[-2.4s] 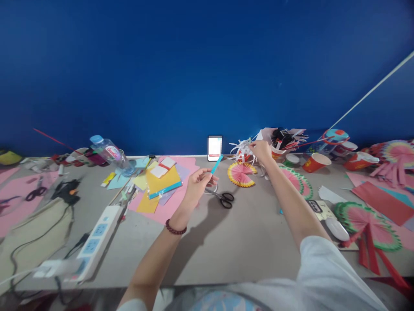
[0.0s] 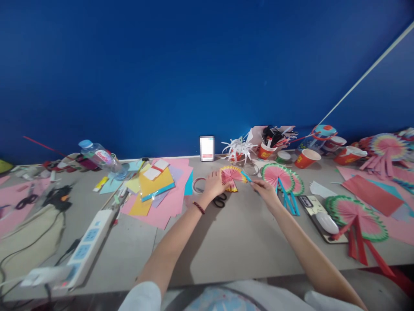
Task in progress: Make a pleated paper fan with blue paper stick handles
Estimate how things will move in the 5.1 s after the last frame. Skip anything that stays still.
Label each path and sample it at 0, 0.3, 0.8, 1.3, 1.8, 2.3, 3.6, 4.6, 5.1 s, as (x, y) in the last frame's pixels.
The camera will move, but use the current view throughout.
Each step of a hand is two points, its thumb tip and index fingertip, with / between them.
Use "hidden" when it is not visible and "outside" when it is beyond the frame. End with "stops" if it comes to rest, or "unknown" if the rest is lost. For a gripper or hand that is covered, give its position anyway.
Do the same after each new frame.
pink pleated paper fan with yellow rim: (231, 177) (231, 178) (205, 208) (196, 215) stops
blue paper stick: (250, 180) (248, 178) (229, 199) (220, 223) (218, 226) (215, 225) (211, 221) (214, 223) (216, 222)
left hand: (230, 183)/(223, 171) (228, 179)/(220, 164) (202, 205)/(193, 188) (195, 222)/(196, 213) (204, 227)/(205, 228) (195, 224)/(195, 212) (199, 230)/(198, 214) (202, 216)/(207, 219) (203, 217)/(206, 220)
right hand: (251, 183)/(251, 183) (247, 180)/(246, 179) (231, 199)/(230, 201) (224, 221)/(221, 222) (217, 225)/(215, 220) (218, 224)/(215, 226) (208, 220)/(209, 224) (213, 221)/(209, 221) (213, 219)/(211, 220)

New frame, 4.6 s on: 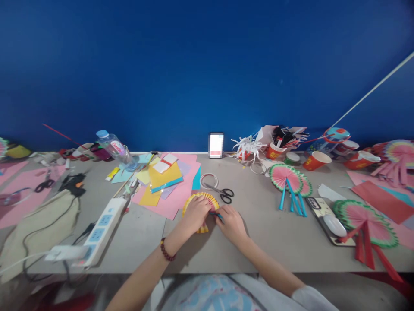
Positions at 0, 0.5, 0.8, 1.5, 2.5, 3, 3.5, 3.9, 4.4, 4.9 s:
pink pleated paper fan with yellow rim: (203, 207) (203, 208) (203, 208) (202, 208) (210, 203) stops
blue paper stick: (220, 217) (222, 216) (222, 214) (223, 215) (228, 209) (233, 210) (236, 214) (237, 209) stops
left hand: (209, 210)/(213, 213) (210, 210)/(213, 214) (209, 211)/(212, 214) (212, 212)/(213, 214) (205, 198)/(203, 188) (205, 200)/(206, 197) (206, 201)/(207, 196) (205, 202)/(207, 198) stops
right hand: (219, 215)/(215, 215) (220, 213)/(217, 214) (219, 212)/(219, 212) (219, 213)/(217, 212) (223, 207)/(222, 210) (222, 206)/(218, 203) (220, 204)/(217, 203) stops

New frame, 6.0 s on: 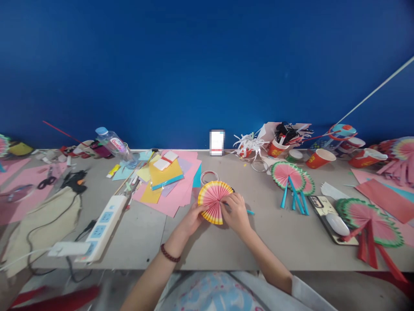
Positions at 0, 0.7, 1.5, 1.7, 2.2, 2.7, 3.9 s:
pink pleated paper fan with yellow rim: (215, 202) (215, 201) (227, 190) (226, 189) (231, 187) (231, 189) (229, 183)
blue paper stick: (238, 208) (239, 208) (225, 224) (225, 224) (222, 202) (222, 200) hidden
left hand: (210, 206)/(213, 199) (201, 196)/(211, 195) (223, 208)/(224, 199) (224, 209)/(224, 200) (222, 206)/(218, 205) (219, 204)/(216, 204) (217, 206)/(219, 198)
right hand: (222, 203)/(220, 204) (225, 200)/(222, 202) (227, 201)/(223, 196) (226, 200)/(224, 196) (229, 197)/(229, 195) (221, 201)/(224, 203) (241, 190)/(238, 189)

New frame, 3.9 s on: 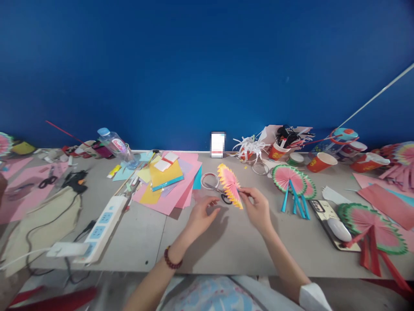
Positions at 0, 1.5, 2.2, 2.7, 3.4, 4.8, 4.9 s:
pink pleated paper fan with yellow rim: (230, 186) (234, 177) stops
blue paper sheet: (197, 180) (198, 178) (198, 177) (201, 184) (212, 199) (214, 192) (216, 192)
left hand: (217, 208)/(219, 200) (200, 188)/(200, 186) (197, 184)/(198, 186) (197, 179)/(197, 181) (205, 190)/(210, 191) (200, 182)/(197, 193) (201, 183)/(200, 191)
right hand: (242, 193)/(238, 192) (248, 184)/(245, 182) (249, 182)/(246, 185) (238, 183)/(236, 178) (220, 197)/(215, 192) (227, 190)/(226, 191) (229, 189)/(227, 193)

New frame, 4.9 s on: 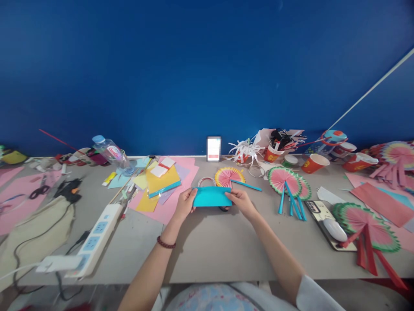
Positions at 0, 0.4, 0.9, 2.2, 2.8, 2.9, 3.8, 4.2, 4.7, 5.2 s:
blue paper sheet: (213, 197) (215, 197) (217, 201) (209, 200) (207, 190) (207, 190) (206, 194) stops
left hand: (198, 189)/(197, 196) (202, 197)/(203, 194) (200, 200)/(204, 197) (220, 183)/(224, 185) (220, 179)/(218, 184) (219, 178)/(217, 183) (217, 176)/(214, 178) stops
right hand: (225, 194)/(224, 197) (231, 195)/(229, 198) (234, 196)/(231, 196) (222, 189)/(219, 186) (220, 176)/(219, 178) (219, 178)/(220, 180) (218, 181)/(215, 176) stops

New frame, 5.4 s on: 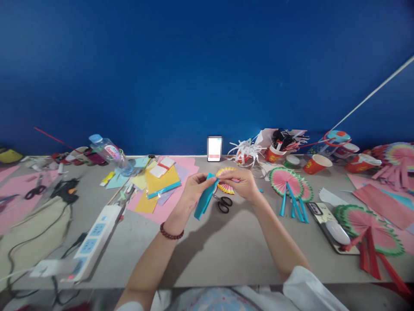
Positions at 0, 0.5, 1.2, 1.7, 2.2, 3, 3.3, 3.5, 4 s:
blue paper sheet: (206, 197) (207, 195) (209, 199) (209, 194) (211, 201) (219, 192) stops
left hand: (218, 178)/(214, 181) (220, 178)/(215, 181) (214, 175)/(215, 181) (217, 176)/(216, 184) (221, 180)/(220, 190) (224, 183)/(224, 191) stops
right hand: (220, 180)/(217, 179) (218, 181)/(219, 180) (218, 179)/(222, 182) (221, 175)/(225, 178) (218, 177)/(218, 180) (229, 168)/(230, 173) (229, 169)/(229, 174) (228, 169)/(226, 171) (220, 180)/(220, 182)

